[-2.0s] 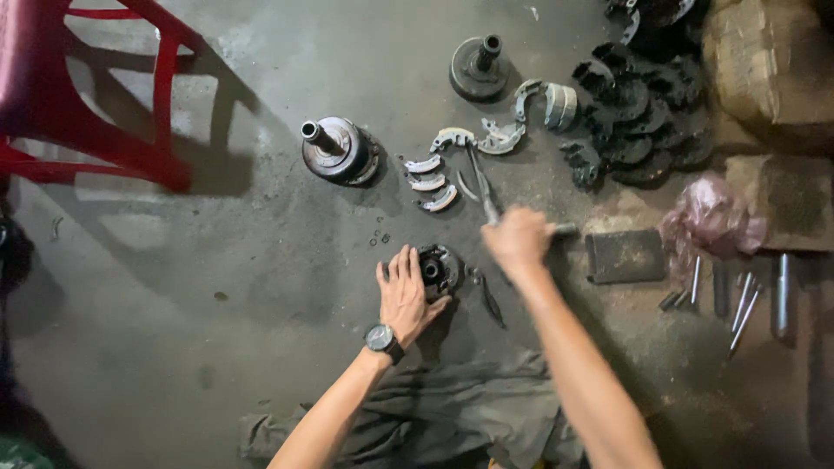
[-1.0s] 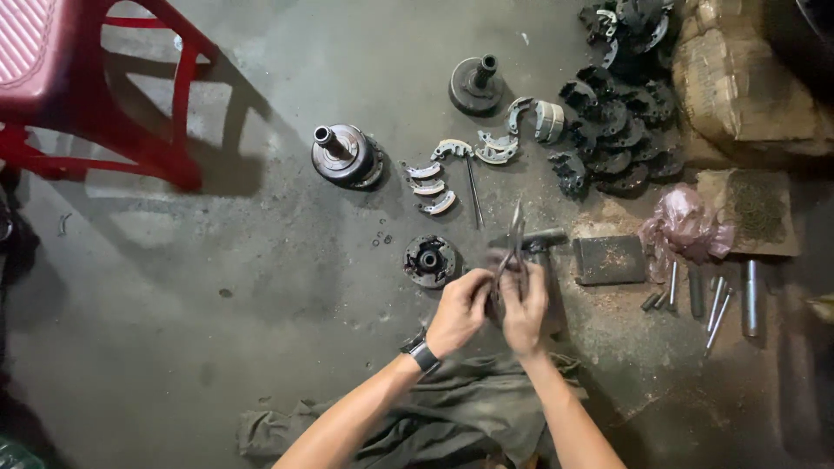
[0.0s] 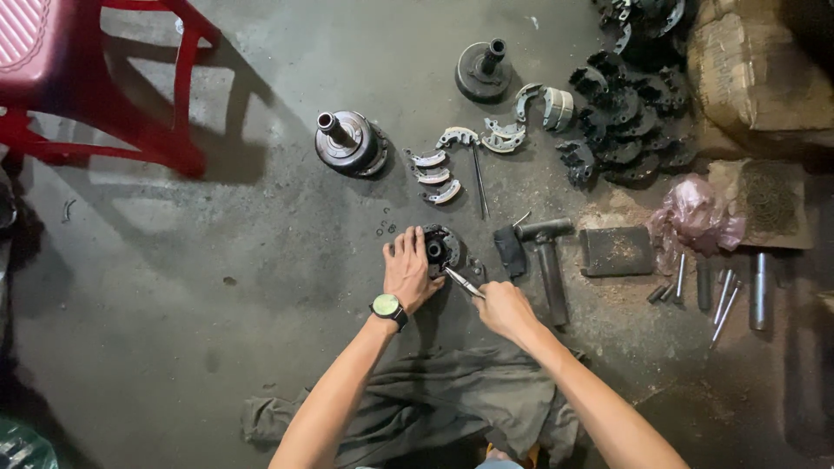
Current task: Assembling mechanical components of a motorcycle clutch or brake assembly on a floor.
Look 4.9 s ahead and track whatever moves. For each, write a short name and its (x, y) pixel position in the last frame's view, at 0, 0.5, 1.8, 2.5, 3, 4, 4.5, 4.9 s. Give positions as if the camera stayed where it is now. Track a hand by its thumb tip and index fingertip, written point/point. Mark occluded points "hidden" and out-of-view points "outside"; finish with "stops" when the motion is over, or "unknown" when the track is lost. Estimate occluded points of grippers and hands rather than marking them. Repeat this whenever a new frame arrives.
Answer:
needle-nose pliers: (473, 289) (466, 279) (487, 307) (466, 284) (460, 282) (478, 288) (468, 287) (455, 281)
left hand: (441, 282)/(417, 228) (441, 283)/(417, 229) (419, 284)/(433, 222) (445, 287)/(423, 227) (445, 285)/(424, 227) (432, 290)/(441, 231) (441, 292)/(419, 228) (443, 288)/(421, 229)
right hand: (475, 300)/(480, 298) (481, 286)/(481, 280) (482, 316)/(487, 327) (480, 298)/(482, 298) (468, 297)/(473, 302) (479, 302)/(487, 306) (473, 298)/(485, 301) (466, 293)/(468, 294)

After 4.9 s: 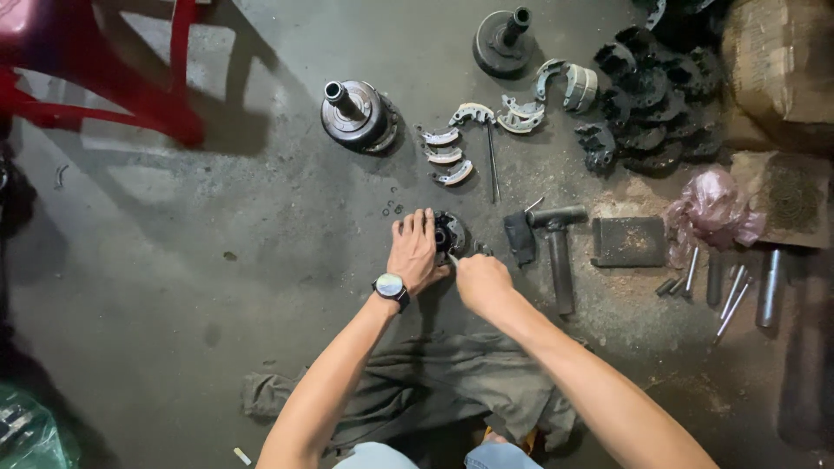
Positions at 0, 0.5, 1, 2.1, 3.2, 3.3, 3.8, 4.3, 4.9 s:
needle-nose pliers: (459, 264) (469, 283) (535, 193) (540, 170) stops
round black clutch hub plate: (443, 236) (442, 237) (425, 243) (427, 244) (418, 253) (418, 253) (431, 256) (416, 245) (427, 250)
left hand: (447, 271)/(427, 209) (447, 271)/(430, 209) (426, 280)/(416, 215) (441, 273)/(410, 219) (337, 235)/(330, 223) (352, 237)/(345, 216) (426, 266)/(426, 253) (424, 263)/(417, 252) (432, 264)/(422, 252)
right hand: (470, 277)/(472, 278) (475, 281)/(463, 290) (537, 209)/(548, 190) (450, 266)/(445, 243) (399, 208)/(396, 196) (395, 206)/(393, 191) (462, 218)/(461, 209) (419, 238)/(434, 221) (455, 261)/(452, 236)

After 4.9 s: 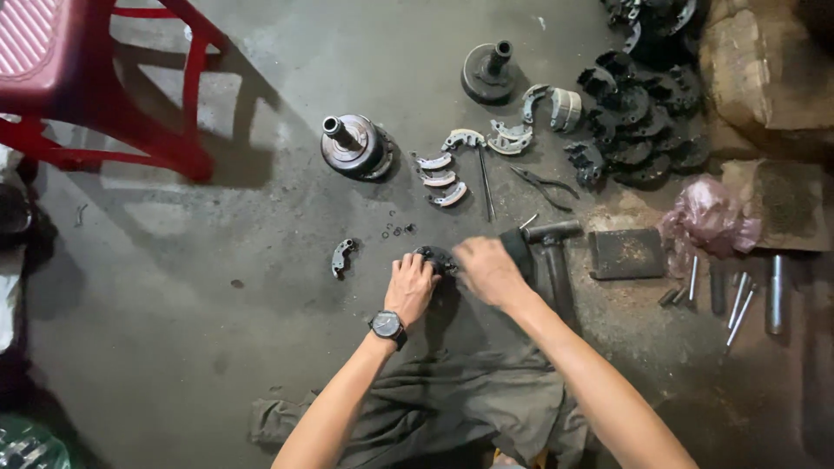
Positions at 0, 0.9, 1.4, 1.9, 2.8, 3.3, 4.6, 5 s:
left hand: (439, 280)/(429, 269) (434, 275)/(426, 268) (426, 277)/(426, 267) (423, 273)/(422, 265) (431, 271)/(428, 265) (437, 284)/(439, 274) stops
right hand: (461, 277)/(457, 252) (449, 275)/(456, 259) (455, 276)/(447, 256) (448, 276)/(448, 258) (448, 277)/(453, 261) (457, 292)/(464, 273) (439, 254)/(452, 238) (459, 283)/(459, 256)

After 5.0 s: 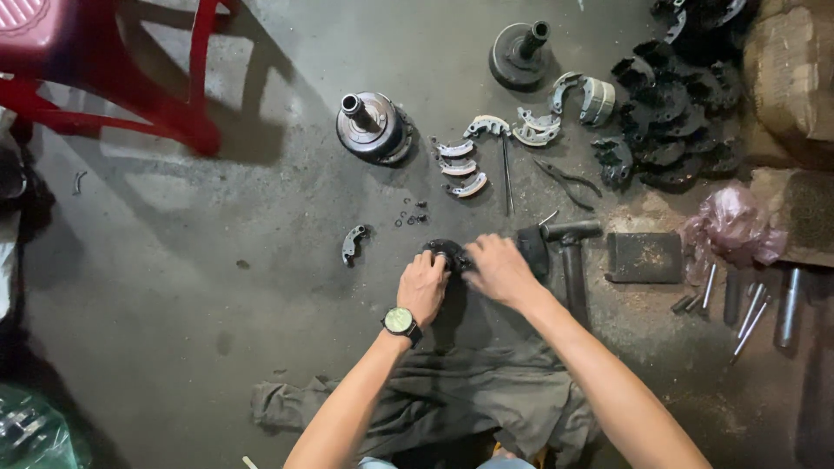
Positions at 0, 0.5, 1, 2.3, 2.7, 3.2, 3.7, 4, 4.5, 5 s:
round black clutch hub plate: (444, 259) (444, 260) (438, 259) (436, 266) (436, 266) (417, 260) (406, 257) (405, 255) (420, 255) (428, 255)
black short-jaw pliers: hidden hidden hidden hidden (522, 301) (522, 301) (522, 301) (522, 301) (481, 288) (476, 245)
worn curved clutch shoe: hidden hidden hidden (415, 296) (433, 280) (466, 253) (482, 235) stops
left hand: (447, 274)/(441, 262) (448, 275)/(442, 263) (443, 272)/(438, 263) (352, 245)/(343, 223) (372, 278)/(364, 255) (437, 295)/(426, 224) (423, 287)/(411, 228) (424, 279)/(411, 224) (434, 284)/(420, 227) (439, 283)/(426, 226)
right hand: (467, 277)/(469, 249) (471, 273)/(471, 257) (465, 269)/(472, 251) (444, 231)/(443, 220) (411, 307)/(405, 295) (456, 252)/(450, 231) (503, 241)/(503, 227) (508, 271)/(507, 263) (470, 283)/(466, 283) (476, 264)/(484, 274)

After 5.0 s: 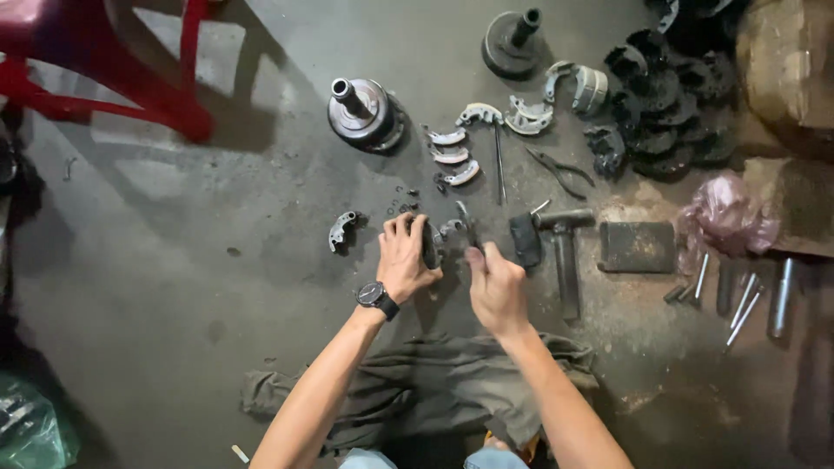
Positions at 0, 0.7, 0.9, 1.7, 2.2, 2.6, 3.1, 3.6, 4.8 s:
round black clutch hub plate: (427, 245) (427, 239) (425, 239) (403, 265) (426, 252) (430, 252) (430, 252) (438, 260) (430, 249)
black short-jaw pliers: (470, 232) (457, 236) (458, 231) (511, 275) stops
worn curved clutch shoe: (451, 228) (451, 228) (451, 228) (451, 228) (451, 228) (451, 228) (451, 228) (451, 228) (383, 247)
left hand: (436, 272)/(423, 215) (435, 268)/(425, 211) (438, 269)/(425, 207) (358, 240)/(415, 246) (376, 246)/(374, 239) (400, 247)/(406, 238) (400, 222)/(398, 210) (437, 250)/(441, 244) (397, 249)/(396, 243)
right hand: (471, 250)/(480, 261) (463, 249)/(471, 256) (461, 250)/(469, 258) (414, 283)/(414, 250) (437, 259)/(444, 237) (474, 264)/(476, 254) (462, 267)/(463, 254) (468, 263)/(469, 253) (407, 278)/(410, 247)

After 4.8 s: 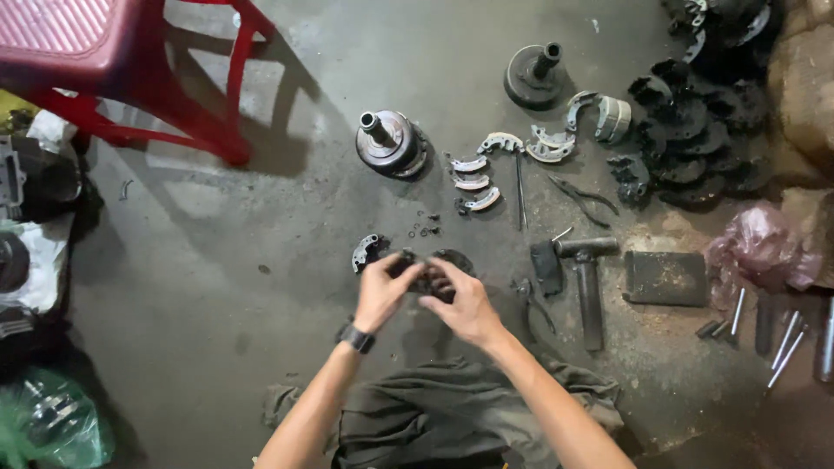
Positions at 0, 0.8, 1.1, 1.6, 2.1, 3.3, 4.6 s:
worn curved clutch shoe: (405, 266) (368, 253) stops
clean silver clutch shoe: (551, 141) (551, 141) (551, 141) (551, 141) (551, 141) (556, 140) (469, 286)
left hand: (418, 268)/(417, 262) (439, 289)/(437, 272) (440, 291)/(441, 272) (443, 293)/(453, 268) (445, 285)/(456, 259) (451, 273)/(454, 255) (440, 272)/(449, 252)
right hand: (428, 297)/(431, 266) (459, 292)/(458, 285) (458, 303)/(454, 297) (466, 306)/(465, 290) (463, 296)/(462, 292) (543, 171)/(551, 148) (466, 302)/(471, 265)

